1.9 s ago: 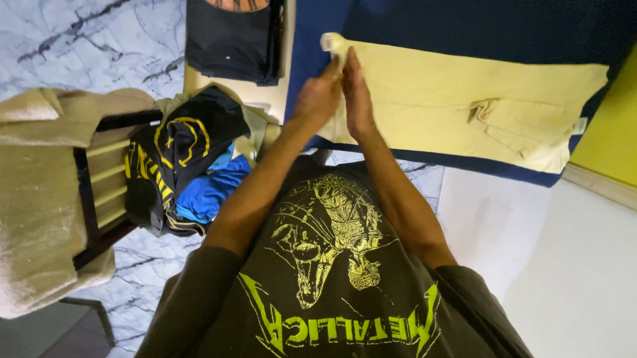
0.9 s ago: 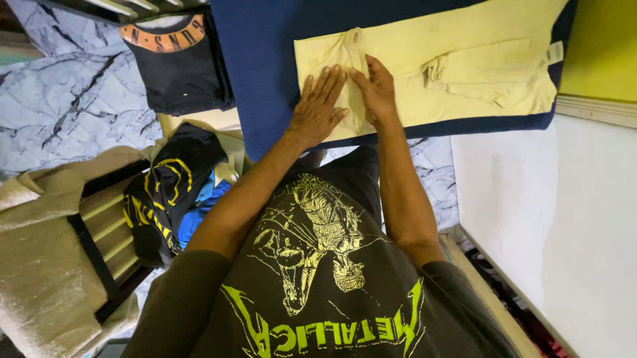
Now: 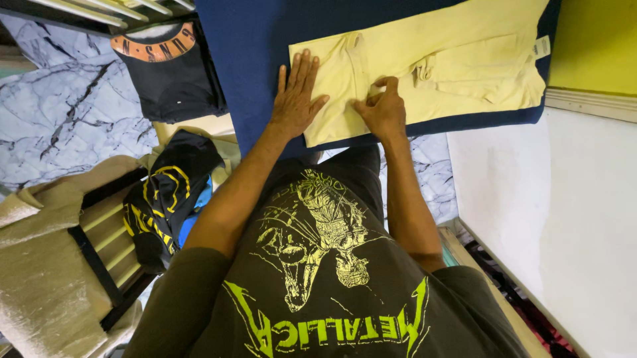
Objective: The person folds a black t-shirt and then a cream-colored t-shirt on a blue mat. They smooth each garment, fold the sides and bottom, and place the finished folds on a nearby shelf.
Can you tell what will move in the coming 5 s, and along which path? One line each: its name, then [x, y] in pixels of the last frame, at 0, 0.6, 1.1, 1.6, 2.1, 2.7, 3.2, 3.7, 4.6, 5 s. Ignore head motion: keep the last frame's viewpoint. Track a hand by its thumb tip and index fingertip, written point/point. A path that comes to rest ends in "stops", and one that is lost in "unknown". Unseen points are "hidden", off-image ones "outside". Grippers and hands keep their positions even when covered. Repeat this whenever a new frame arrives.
left hand: [328, 98]/[314, 59] [335, 133]/[316, 74] [334, 138]/[313, 74] [332, 109]/[306, 46] [329, 117]/[305, 45] [325, 118]/[302, 43] [334, 120]/[312, 54] [336, 148]/[314, 79] [326, 135]/[314, 67] [328, 127]/[303, 55]
right hand: [353, 102]/[379, 85] [350, 131]/[377, 102] [365, 118]/[384, 96] [359, 54]/[364, 60] [351, 44]/[363, 45] [307, 70]/[325, 34] [335, 70]/[353, 41] [334, 98]/[352, 67] stops

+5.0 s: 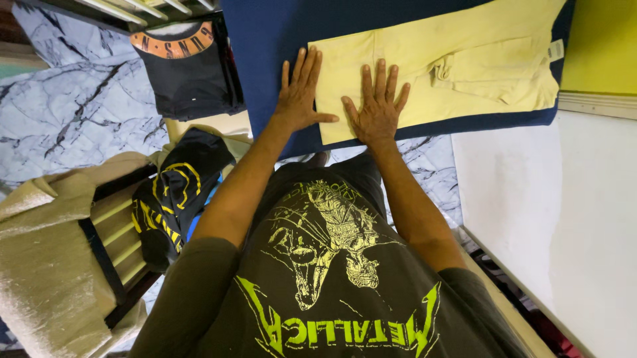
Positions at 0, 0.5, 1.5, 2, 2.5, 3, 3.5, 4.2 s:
left hand: [339, 125]/[318, 51] [332, 127]/[318, 50] [347, 86]/[321, 50] [360, 113]/[334, 71] [351, 138]/[320, 86] [338, 128]/[329, 93] [333, 129]/[324, 92] [333, 104]/[328, 78]
right hand: [344, 99]/[367, 66] [336, 89]/[350, 49] [343, 72]/[352, 39] [344, 70]/[353, 38] [345, 70]/[354, 37] [344, 68]/[353, 35] [320, 103]/[329, 72] [374, 129]/[381, 138]

